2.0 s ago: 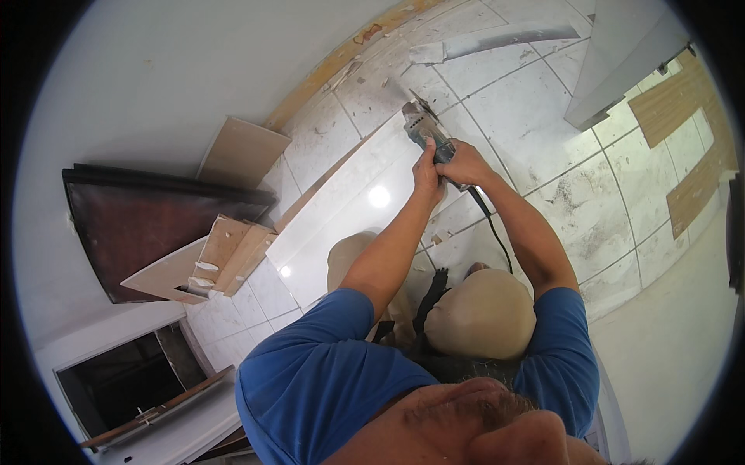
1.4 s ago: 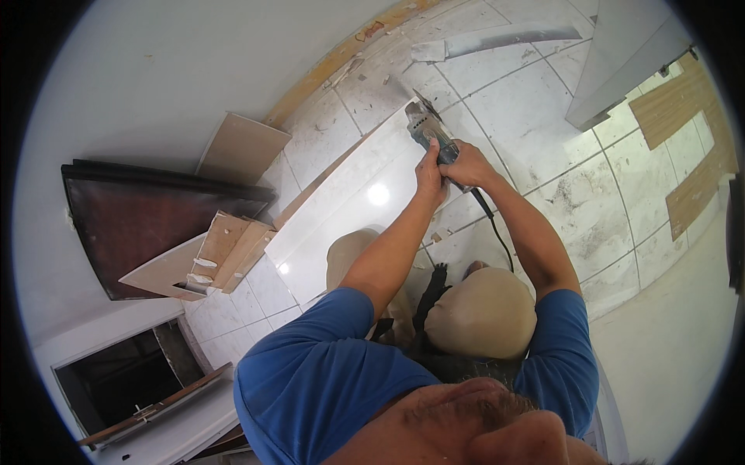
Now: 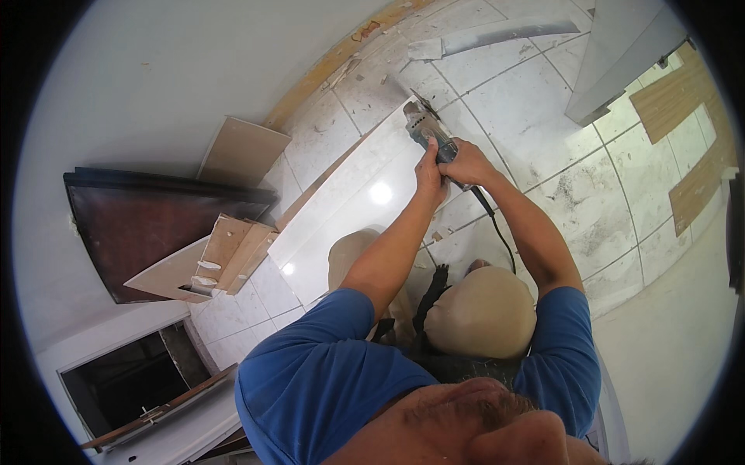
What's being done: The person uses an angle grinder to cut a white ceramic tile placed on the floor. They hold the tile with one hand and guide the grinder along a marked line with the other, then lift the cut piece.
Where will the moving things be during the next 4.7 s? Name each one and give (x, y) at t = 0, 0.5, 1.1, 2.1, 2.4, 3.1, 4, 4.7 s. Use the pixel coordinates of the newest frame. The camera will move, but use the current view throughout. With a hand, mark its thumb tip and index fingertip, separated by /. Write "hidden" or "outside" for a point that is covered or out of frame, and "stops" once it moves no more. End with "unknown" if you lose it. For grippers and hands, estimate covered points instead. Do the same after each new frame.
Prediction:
right hand: (441, 170)/(449, 155) (443, 171)/(451, 155) (442, 172)/(451, 156) (443, 176)/(450, 158) (444, 176)/(452, 160) (447, 179)/(455, 161) (445, 177)/(454, 162) (449, 183)/(456, 164)

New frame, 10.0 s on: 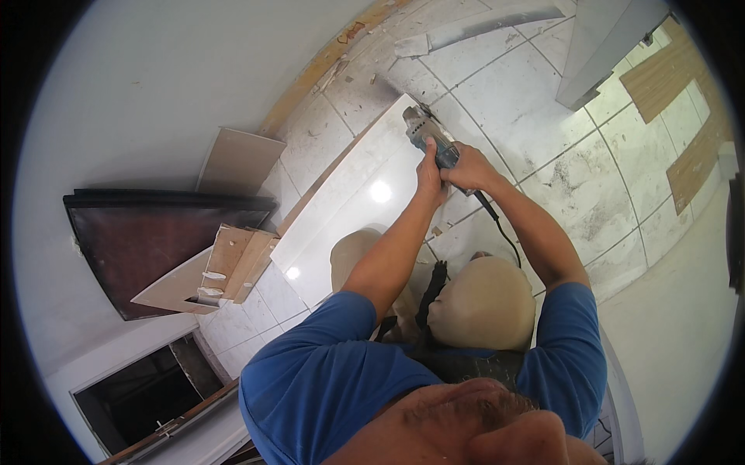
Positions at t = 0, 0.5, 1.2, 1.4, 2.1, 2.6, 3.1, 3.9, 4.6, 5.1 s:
left hand: (428, 137)/(447, 146) (427, 136)/(446, 144) (433, 143)/(452, 151) (435, 144)/(453, 152) (432, 142)/(450, 152) (430, 139)/(448, 150) (428, 138)/(447, 148) (435, 145)/(452, 155) stops
right hand: (444, 175)/(451, 160) (443, 174)/(451, 159) (449, 181)/(455, 164) (451, 183)/(457, 166) (448, 179)/(454, 163) (445, 177)/(453, 163) (444, 176)/(452, 162) (450, 183)/(456, 166) stops

